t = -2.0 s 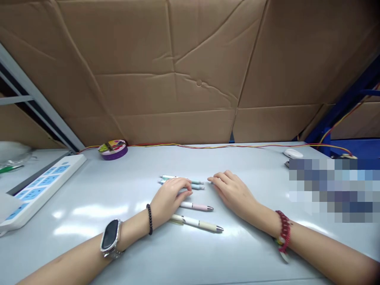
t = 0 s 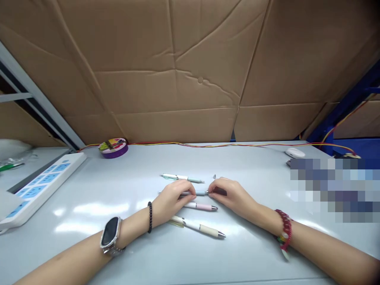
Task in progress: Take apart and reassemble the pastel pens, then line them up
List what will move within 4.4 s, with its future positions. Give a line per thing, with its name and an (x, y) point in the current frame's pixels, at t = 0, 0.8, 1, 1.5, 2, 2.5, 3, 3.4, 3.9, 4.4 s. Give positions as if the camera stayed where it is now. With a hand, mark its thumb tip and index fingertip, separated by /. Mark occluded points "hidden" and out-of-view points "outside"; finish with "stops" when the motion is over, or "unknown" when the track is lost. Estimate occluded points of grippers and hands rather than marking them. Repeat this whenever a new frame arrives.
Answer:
cream and white pen: (195, 226) (195, 230) (195, 229) (192, 232) (194, 234) (194, 235) (194, 235) (194, 235) (194, 239) (194, 241)
left hand: (193, 194)/(194, 200) (191, 193)/(198, 191) (190, 192)/(198, 189) (192, 191)/(194, 185) (195, 194)/(194, 191) (194, 192)/(192, 190) (194, 196)/(193, 192) (195, 197)/(193, 196) (193, 193)/(194, 192) (195, 195)/(192, 196)

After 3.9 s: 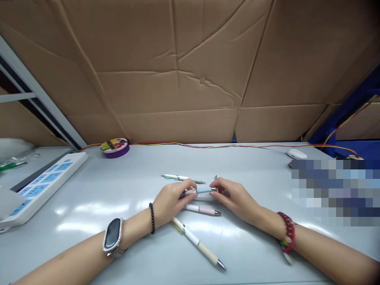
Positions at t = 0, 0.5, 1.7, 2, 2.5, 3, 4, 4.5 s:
cream and white pen: (195, 239) (195, 241) (195, 241) (195, 241) (192, 243) (184, 229) stops
blue and white pen: (192, 192) (192, 194) (193, 194) (193, 196) (190, 190) (193, 203) stops
silver cone pen tip: (213, 189) (213, 192) (215, 193) (214, 194) (212, 189) (217, 212) stops
silver cone pen tip: (216, 177) (216, 177) (216, 177) (216, 177) (216, 177) (211, 185) (214, 179) (215, 182)
left hand: (195, 193)/(195, 193) (196, 196)/(193, 197) (197, 199)/(193, 200) (196, 199)/(193, 200) (194, 191)/(192, 195) (180, 178)/(182, 175) (179, 182)/(178, 182) (179, 185)/(178, 183)
right hand: (213, 193)/(211, 191) (213, 193)/(213, 195) (212, 197)/(216, 196) (211, 194)/(224, 202) (217, 183)/(211, 177) (217, 186)/(210, 188) (219, 182)/(215, 180) (219, 185)/(215, 184)

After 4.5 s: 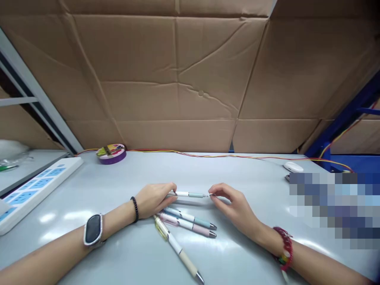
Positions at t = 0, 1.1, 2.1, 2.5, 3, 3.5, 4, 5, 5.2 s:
green and white pen: (183, 194) (184, 203) (183, 203) (183, 203) (184, 203) (184, 204) (184, 204) (184, 206) (183, 207)
silver cone pen tip: (211, 195) (210, 201) (210, 201) (210, 202) (210, 202) (210, 202) (211, 204) (209, 204) (208, 208)
left hand: (175, 196)/(174, 194) (176, 208)/(175, 205) (173, 207)/(173, 208) (174, 207)/(173, 207) (173, 205)/(175, 200) (173, 201)/(174, 207) (173, 203)/(174, 207) (174, 207)/(176, 207) (175, 212)/(174, 209)
right hand: (215, 197)/(211, 197) (213, 203)/(212, 201) (212, 201)/(208, 201) (213, 202)/(210, 203) (212, 202)/(209, 203) (212, 203)/(210, 204) (212, 203)/(211, 209) (213, 207)/(210, 209) (214, 209)/(210, 214)

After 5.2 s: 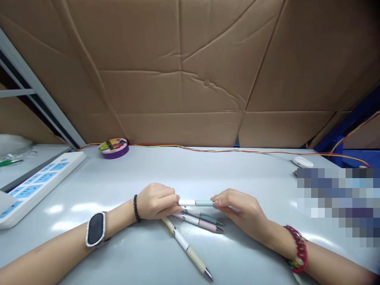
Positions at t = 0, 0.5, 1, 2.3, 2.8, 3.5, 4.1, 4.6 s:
cream and white pen: (185, 243) (185, 243) (185, 243) (185, 243) (185, 243) (185, 243) (185, 243) (191, 227)
green and white pen: (188, 203) (189, 202) (189, 203) (191, 197) (192, 189) (192, 194) (191, 198) (194, 215)
silver cone pen tip: (214, 203) (216, 202) (217, 206) (217, 204) (219, 199) (218, 197) (216, 207) hidden
left hand: (180, 208)/(179, 204) (182, 207)/(179, 204) (183, 207)/(178, 204) (178, 193)/(182, 197) (172, 187)/(172, 183) (177, 197)/(174, 195) (178, 201)/(179, 191) (197, 238)/(201, 201)
right hand: (220, 204)/(216, 210) (217, 201)/(216, 206) (216, 205)/(217, 212) (215, 196)/(228, 213) (219, 195)/(226, 209) (218, 195)/(221, 200) (215, 205)/(216, 201) (202, 242)/(193, 201)

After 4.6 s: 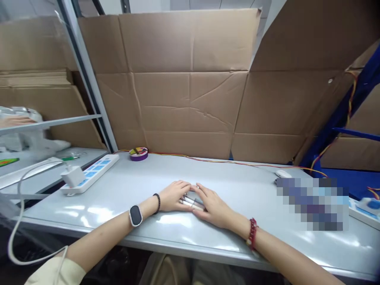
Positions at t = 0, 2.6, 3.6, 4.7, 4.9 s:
cream and white pen: (189, 205) hidden (202, 181) (195, 195) (195, 195)
pink and white pen: (191, 202) hidden (202, 180) (193, 190) (193, 190)
blue and white pen: (191, 199) hidden (202, 175) stops
green and white pen: (192, 196) hidden (202, 175) (200, 181) (200, 182)
left hand: (193, 210)/(197, 190) (202, 185)/(202, 178) (203, 183)/(198, 182) (205, 186)/(200, 179) (200, 178)/(198, 176)
right hand: (195, 212)/(192, 187) (189, 181)/(189, 172) (212, 167)/(217, 179) (208, 171)/(208, 170) (209, 169)/(208, 172)

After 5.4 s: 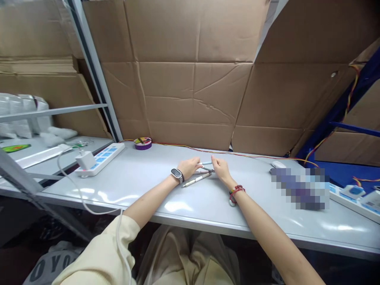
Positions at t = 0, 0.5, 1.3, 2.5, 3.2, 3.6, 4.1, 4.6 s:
blue and white pen: (200, 164) (197, 162) (195, 164) (186, 154) (190, 165) (195, 170) stops
green and white pen: (203, 168) (203, 168) (203, 168) (203, 168) (202, 160) (207, 155) (200, 161) (197, 161)
silver cone pen tip: hidden (208, 160) (209, 159) (216, 165) (216, 166) (216, 166) (216, 166) hidden
left hand: (202, 166)/(199, 164) (197, 165)/(195, 162) (199, 166)/(204, 160) (189, 152)/(190, 155) (196, 164)/(194, 165) (197, 164)/(195, 160) (200, 161)/(199, 163) (200, 163)/(196, 162)
right hand: (209, 159)/(210, 157) (207, 159)/(208, 161) (209, 159)/(209, 157) (215, 165)/(216, 162) (214, 160)/(214, 167) (222, 151)/(221, 162) (214, 153)/(214, 163) (210, 157)/(209, 163)

